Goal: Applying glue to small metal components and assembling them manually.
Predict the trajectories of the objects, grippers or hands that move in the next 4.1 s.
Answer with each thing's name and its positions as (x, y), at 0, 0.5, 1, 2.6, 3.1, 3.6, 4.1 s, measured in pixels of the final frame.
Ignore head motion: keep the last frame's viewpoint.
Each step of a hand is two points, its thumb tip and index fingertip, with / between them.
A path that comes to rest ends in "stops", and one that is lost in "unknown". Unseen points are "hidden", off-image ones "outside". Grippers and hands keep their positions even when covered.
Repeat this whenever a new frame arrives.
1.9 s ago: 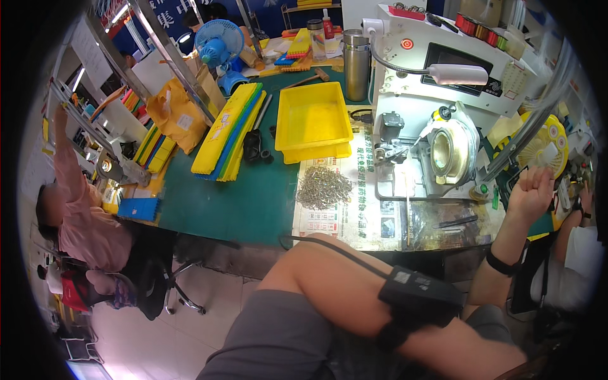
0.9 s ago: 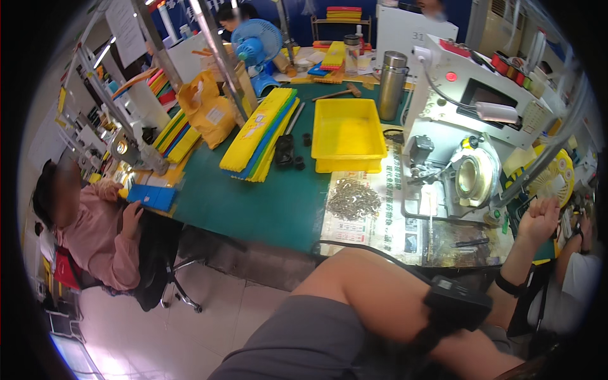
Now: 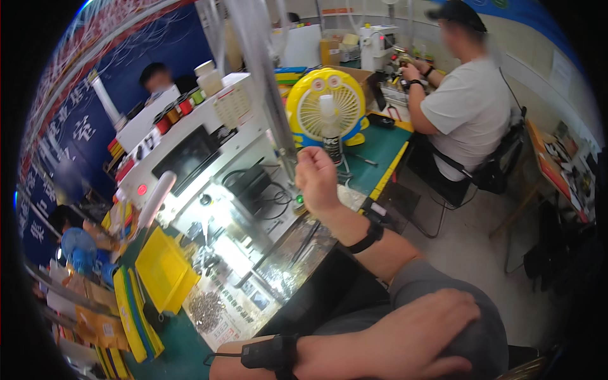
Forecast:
left hand: (466, 368)/(472, 329) (476, 370)/(497, 324) (484, 364)/(499, 336) (253, 301)/(250, 286) (239, 301)/(242, 303) (212, 280)/(220, 265) (220, 238)/(224, 226)
right hand: (301, 153)/(301, 154) (303, 158)/(300, 162) (298, 166)/(295, 170) (286, 204)/(291, 209) (272, 293)/(270, 288) (250, 196)/(251, 201) (249, 222)/(238, 222)

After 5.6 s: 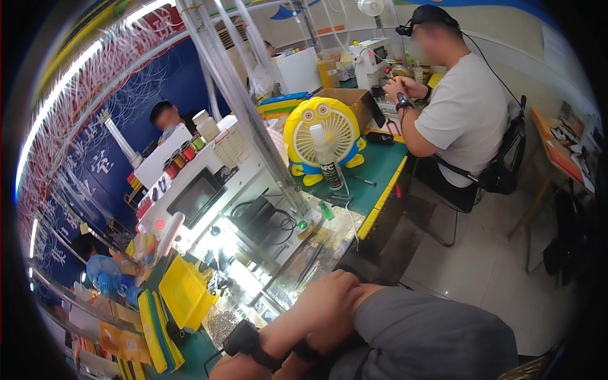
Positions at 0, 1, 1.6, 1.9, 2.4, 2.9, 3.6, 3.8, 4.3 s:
left hand: (365, 295)/(359, 284) (354, 295)/(345, 293) (351, 299)/(345, 297) (350, 296)/(345, 294) (365, 300)/(375, 290) (359, 350)/(345, 310) (365, 327)/(365, 295) (362, 321)/(362, 296) (288, 371)/(286, 354)
right hand: outside outside outside outside outside outside outside outside (301, 372)/(298, 372)

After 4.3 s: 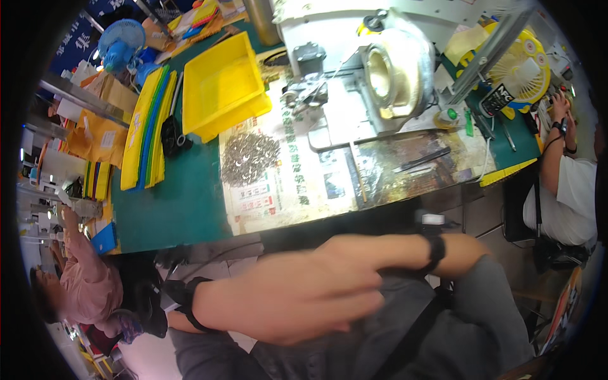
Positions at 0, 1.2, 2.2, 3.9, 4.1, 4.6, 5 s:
thin wooden-handled glue applicator: (358, 174) (358, 172) (334, 168) (371, 177) stops
left hand: (347, 308)/(363, 283) (242, 199)/(239, 198) (247, 196)/(244, 193) (266, 115)/(261, 111) (269, 120)/(264, 118) (300, 116)/(289, 123) (346, 156)/(339, 103)
right hand: (319, 280)/(311, 274) (350, 189)/(350, 180) (364, 211)/(362, 206) (331, 105)/(326, 92) (329, 90)/(323, 89) (328, 85)/(327, 86) (396, 159)/(383, 152)

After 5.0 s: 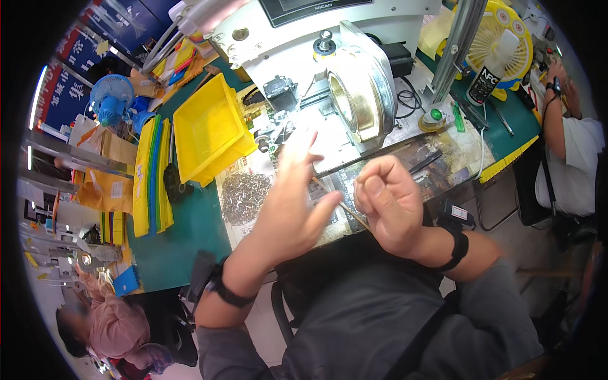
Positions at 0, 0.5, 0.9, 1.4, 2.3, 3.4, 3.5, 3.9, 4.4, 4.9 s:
left hand: (327, 186)/(309, 137) (214, 149)/(218, 140) (267, 160)/(263, 147) (281, 149)/(278, 155) (289, 162)/(276, 151) (294, 153)/(299, 151) (297, 157)/(303, 154) (333, 260)/(346, 250) (285, 156)/(279, 157) (292, 162)/(277, 152)
right hand: (371, 184)/(358, 179) (441, 125)/(429, 122) (320, 176)/(314, 174) (295, 117)/(298, 123) (308, 134)/(300, 132) (317, 134)/(312, 144) (306, 132)/(301, 138) (329, 202)/(328, 207) (296, 115)/(297, 126) (301, 120)/(298, 130)

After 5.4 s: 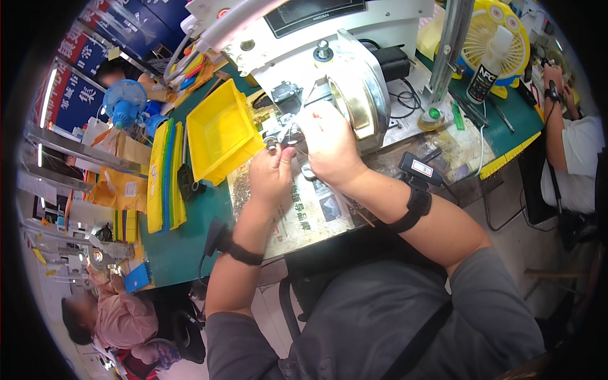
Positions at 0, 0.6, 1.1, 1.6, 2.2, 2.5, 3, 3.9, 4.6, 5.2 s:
thin wooden-handled glue applicator: (351, 206) (351, 206) (351, 206) (351, 206) (351, 206) (348, 201) (354, 188) (383, 176) (375, 179) (363, 186)
left hand: (293, 148)/(288, 155) (314, 177)/(316, 170) (269, 107)/(279, 103) (286, 100)/(282, 101) (325, 172)/(324, 169) (326, 170)/(323, 167) (318, 175)/(316, 173) (316, 180)/(314, 179) stops
right hand: (304, 117)/(302, 123) (336, 180)/(329, 190) (307, 122)/(313, 132) (312, 129)/(310, 137) (347, 200)/(348, 191) (360, 199)/(354, 192) (361, 193)/(346, 184) (365, 169)/(352, 157) (370, 176)/(359, 163) (368, 192)/(358, 183)

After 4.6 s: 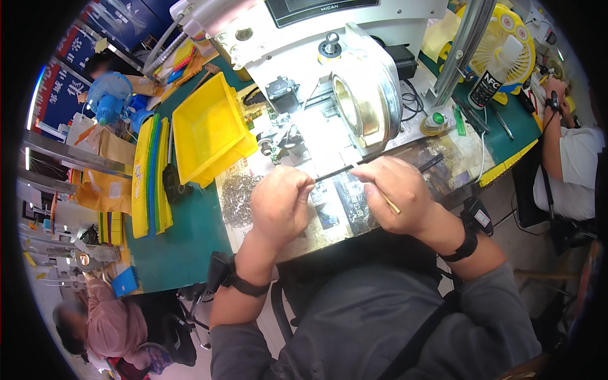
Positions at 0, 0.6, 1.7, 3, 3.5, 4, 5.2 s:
thin wooden-handled glue applicator: (377, 190) (364, 197) (393, 195) (343, 193) stops
left hand: (310, 184)/(307, 183) (311, 184)/(307, 184) (309, 183)/(305, 185) (294, 191)/(292, 192) (273, 187)/(277, 183) (274, 192)/(271, 178) (269, 213)/(265, 207)
right hand: (369, 185)/(359, 172) (368, 202)/(357, 192) (381, 182)/(364, 167) (416, 148)/(430, 108) (419, 144)/(430, 107) (421, 134)/(432, 106) (425, 118)/(430, 100)

